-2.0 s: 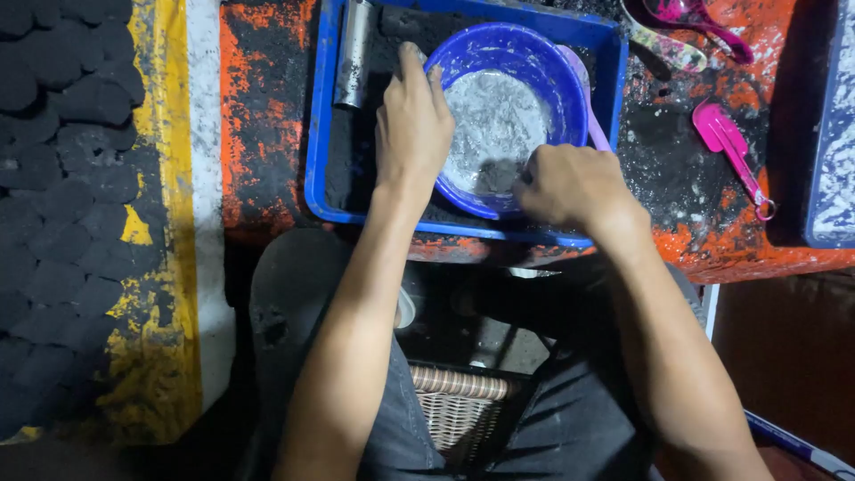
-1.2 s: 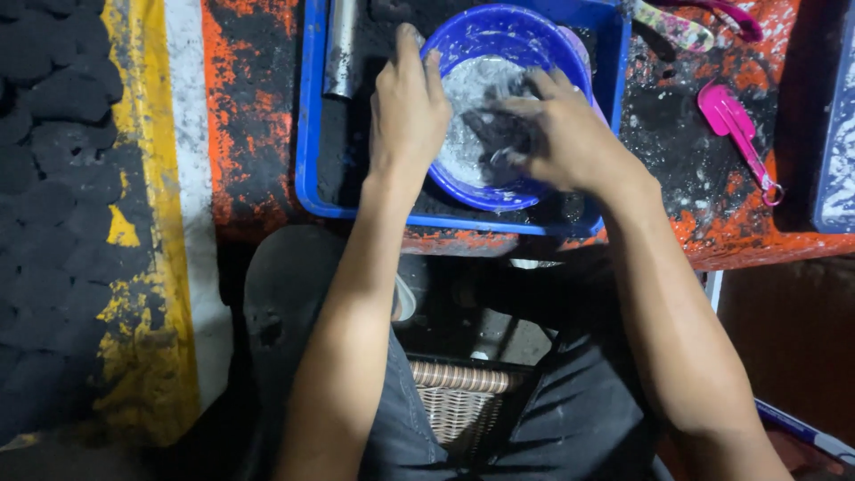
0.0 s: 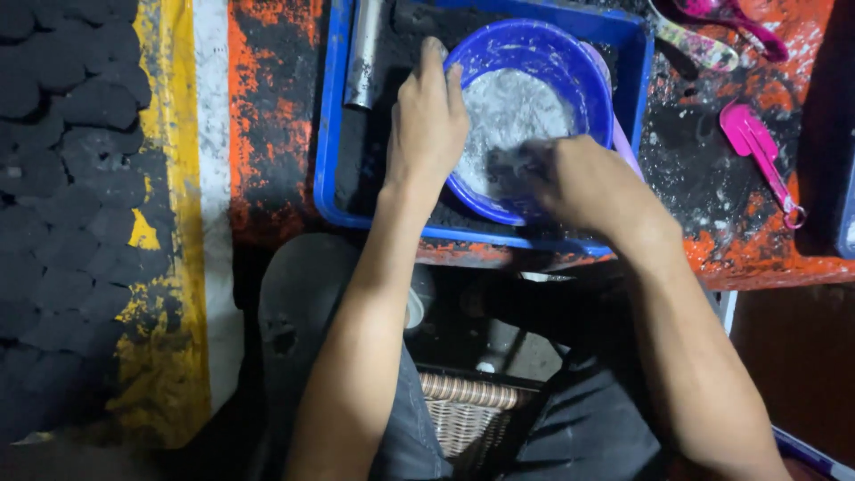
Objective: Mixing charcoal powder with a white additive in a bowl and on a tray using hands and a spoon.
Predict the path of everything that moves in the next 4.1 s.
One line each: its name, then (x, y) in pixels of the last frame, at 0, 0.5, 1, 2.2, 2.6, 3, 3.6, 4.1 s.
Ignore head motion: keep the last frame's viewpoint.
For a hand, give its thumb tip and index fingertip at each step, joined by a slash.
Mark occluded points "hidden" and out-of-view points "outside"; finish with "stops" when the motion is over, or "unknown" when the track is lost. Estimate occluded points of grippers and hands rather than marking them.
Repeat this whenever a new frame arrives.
right hand: (533, 187)/(521, 160) (538, 183)/(482, 142) (485, 112)/(514, 144) (525, 84)/(528, 85) (483, 145)/(491, 76) unknown

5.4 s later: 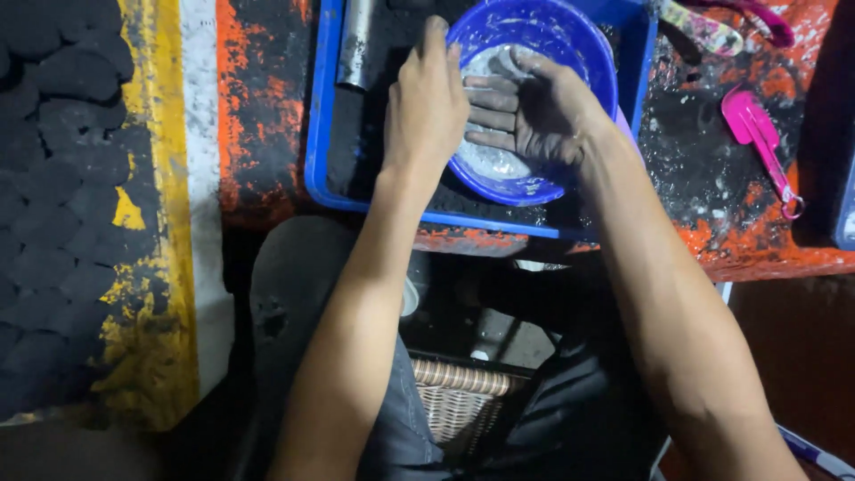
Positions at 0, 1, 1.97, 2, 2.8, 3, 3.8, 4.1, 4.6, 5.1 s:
left hand: (456, 51)/(448, 32) (453, 55)/(445, 25) (452, 54)/(445, 35) (452, 54)/(445, 36) (452, 48)/(438, 14) (454, 51)/(440, 18) (455, 53)/(446, 26) stops
right hand: (511, 53)/(469, 86) (483, 150)/(490, 66) (485, 154)/(507, 121) (477, 152)/(504, 118) (507, 108)/(509, 70) (481, 122)/(510, 65) (496, 134)/(528, 139) (476, 118)/(503, 140) (472, 116)/(497, 140) (528, 113)/(541, 119)

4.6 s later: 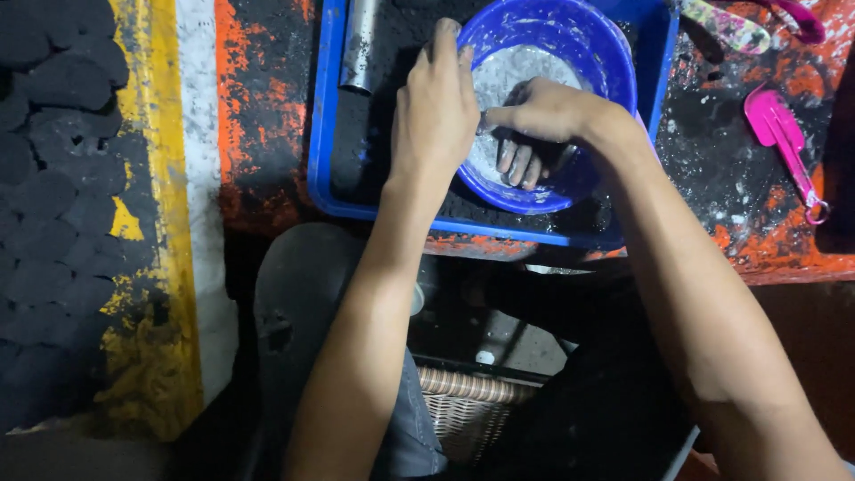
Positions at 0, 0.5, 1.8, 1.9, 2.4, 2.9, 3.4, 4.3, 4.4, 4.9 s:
right hand: (482, 121)/(507, 145) (541, 117)/(554, 122) (535, 113)/(542, 139) (554, 94)/(558, 101) (545, 138)/(537, 59) (543, 138)/(537, 58) (534, 147)/(542, 62) (551, 129)/(562, 72) (562, 130)/(569, 76) (559, 90)/(569, 69)

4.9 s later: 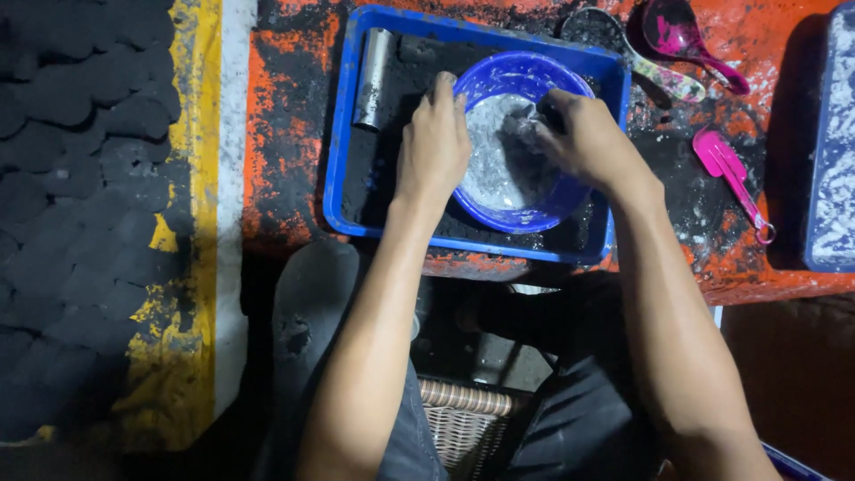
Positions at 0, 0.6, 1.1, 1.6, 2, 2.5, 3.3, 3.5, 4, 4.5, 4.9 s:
right hand: (534, 130)/(541, 113) (511, 140)/(509, 116) (514, 151)/(524, 132) (527, 120)/(562, 136) (506, 161)/(495, 130) (519, 129)/(535, 143) (511, 121)/(530, 120) (521, 124)/(521, 117) (513, 119)/(522, 120) (517, 128)/(526, 129) (515, 191)/(497, 135)

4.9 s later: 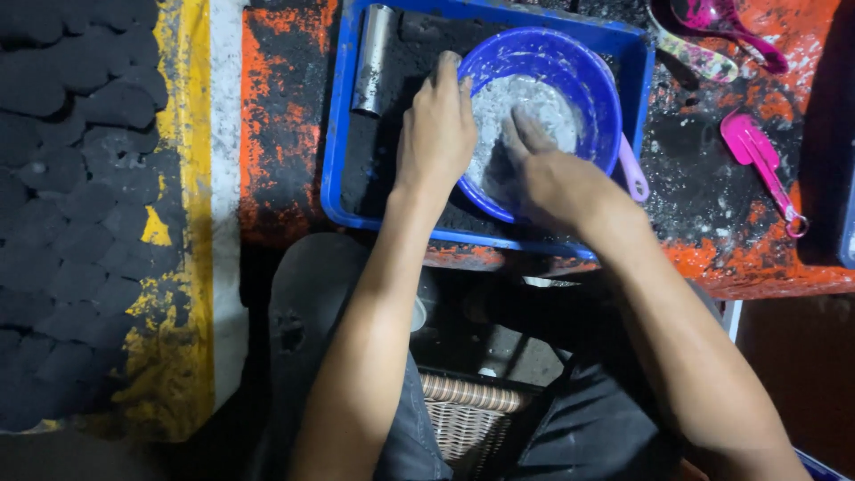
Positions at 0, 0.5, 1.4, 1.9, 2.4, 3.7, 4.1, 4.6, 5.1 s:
right hand: (524, 181)/(505, 120) (488, 182)/(480, 106) (567, 142)/(570, 147) (582, 141)/(590, 151) (529, 143)/(504, 103) (537, 155)/(515, 101) (541, 171)/(515, 129) (541, 151)/(511, 85) (533, 170)/(521, 102)

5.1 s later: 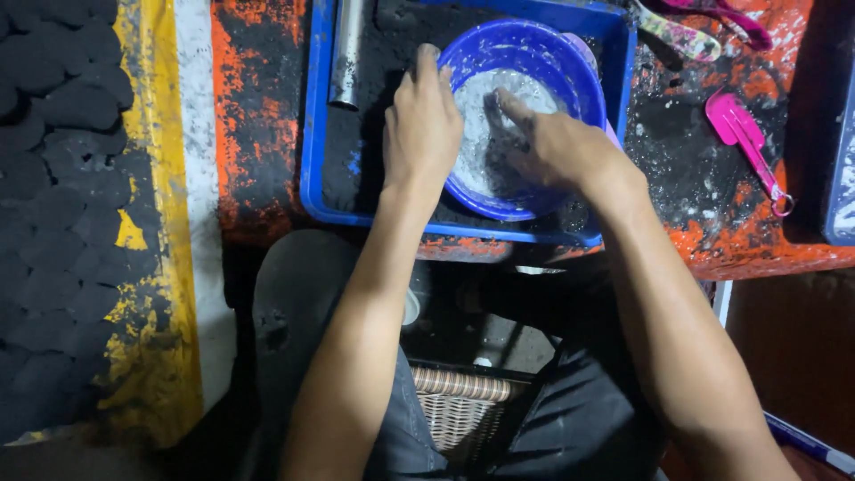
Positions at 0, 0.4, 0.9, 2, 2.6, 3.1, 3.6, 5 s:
right hand: (515, 156)/(501, 86) (514, 172)/(510, 124) (512, 142)/(496, 91) (510, 144)/(513, 118) (516, 144)/(526, 135) (520, 153)/(508, 108) (517, 157)/(506, 109) (530, 114)/(526, 83)

